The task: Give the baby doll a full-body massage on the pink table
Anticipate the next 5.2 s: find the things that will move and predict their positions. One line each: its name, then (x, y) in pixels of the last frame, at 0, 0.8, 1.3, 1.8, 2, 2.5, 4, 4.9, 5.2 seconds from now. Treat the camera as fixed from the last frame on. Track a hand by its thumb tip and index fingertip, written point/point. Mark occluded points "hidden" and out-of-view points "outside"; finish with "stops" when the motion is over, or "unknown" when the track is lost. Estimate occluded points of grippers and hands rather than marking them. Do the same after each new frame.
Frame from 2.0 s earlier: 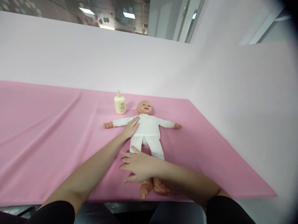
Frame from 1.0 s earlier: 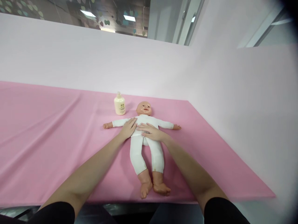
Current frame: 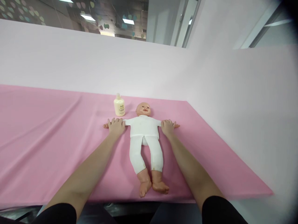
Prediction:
left hand: (123, 122)/(123, 121) (110, 117)/(104, 116) (109, 117)/(109, 118) (115, 114)/(112, 115) (129, 113)/(125, 109) (140, 121)/(143, 114) (141, 121)/(142, 115) (120, 113)/(119, 110) (114, 115)/(114, 114)
right hand: (163, 122)/(161, 123) (174, 121)/(182, 119) (176, 119)/(176, 120) (179, 116)/(178, 115) (169, 115)/(171, 110) (151, 122)/(148, 116) (153, 123)/(151, 115) (172, 116)/(176, 113) (174, 117)/(177, 117)

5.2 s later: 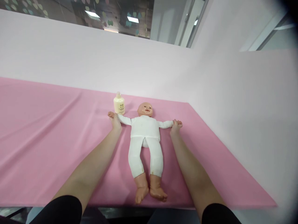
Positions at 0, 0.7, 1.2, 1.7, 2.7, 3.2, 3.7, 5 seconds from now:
left hand: (114, 114)/(113, 113) (136, 118)/(135, 109) (138, 120)/(138, 112) (115, 114)/(114, 113) (139, 121)/(143, 116) (135, 118)/(137, 111) (116, 114)/(114, 112) (138, 121)/(138, 114)
right hand: (175, 119)/(178, 119) (158, 121)/(159, 112) (157, 122)/(158, 113) (174, 118)/(178, 117) (156, 124)/(151, 116) (158, 122)/(161, 112) (173, 119)/(175, 115) (157, 124)/(154, 116)

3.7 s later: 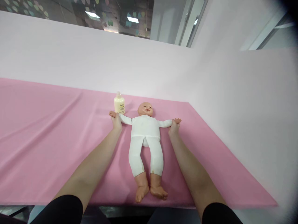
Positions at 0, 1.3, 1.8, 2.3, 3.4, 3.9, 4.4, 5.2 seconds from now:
left hand: (117, 113)/(114, 112) (138, 121)/(139, 114) (119, 113)/(118, 112) (117, 114)/(116, 113) (135, 118)/(134, 109) unknown
right hand: (173, 118)/(175, 115) (157, 123)/(154, 115) (171, 119)/(176, 115) (174, 119)/(178, 116) (159, 121)/(161, 111) (173, 120)/(178, 117) (163, 118)/(168, 110) (161, 119)/(165, 110)

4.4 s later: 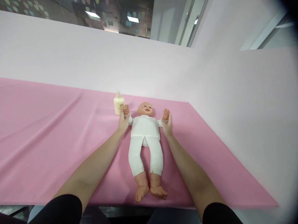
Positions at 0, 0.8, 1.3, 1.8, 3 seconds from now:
left hand: (129, 114)/(125, 106) (134, 116)/(132, 107) (117, 114)/(113, 113) (130, 114)/(126, 106) (117, 114)/(115, 113)
right hand: (163, 118)/(168, 110) (161, 119)/(165, 110) (173, 120)/(177, 116) (164, 118)/(168, 110) (173, 119)/(177, 116)

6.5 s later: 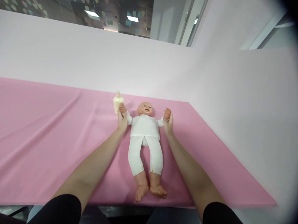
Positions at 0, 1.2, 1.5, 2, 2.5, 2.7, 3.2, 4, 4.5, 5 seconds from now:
left hand: (126, 112)/(121, 106) (138, 121)/(141, 114) (138, 121)/(140, 113) (120, 111)/(118, 110) (118, 111)/(118, 111) (122, 112)/(119, 109) (137, 121)/(140, 114) (127, 113)/(124, 107) (119, 112)/(118, 111) (130, 114)/(126, 107)
right hand: (164, 117)/(169, 109) (154, 123)/(151, 115) (154, 123)/(152, 115) (171, 118)/(176, 114) (173, 119)/(175, 116) (170, 117)/(176, 113) (155, 123)/(151, 115) (164, 118)/(170, 110) (173, 119)/(175, 116) (166, 117)/(172, 110)

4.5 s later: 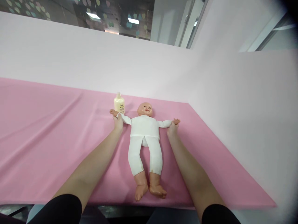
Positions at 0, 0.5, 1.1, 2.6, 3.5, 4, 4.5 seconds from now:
left hand: (119, 112)/(119, 112) (130, 114)/(127, 107) (138, 121)/(140, 114) (130, 115)/(126, 107) (137, 121)/(139, 113) (122, 113)/(120, 111) (121, 113)/(119, 110)
right hand: (173, 120)/(175, 117) (166, 118)/(172, 111) (154, 123)/(150, 116) (165, 118)/(169, 110) (154, 123)/(152, 116) (169, 118)/(173, 114) (169, 119)/(175, 115)

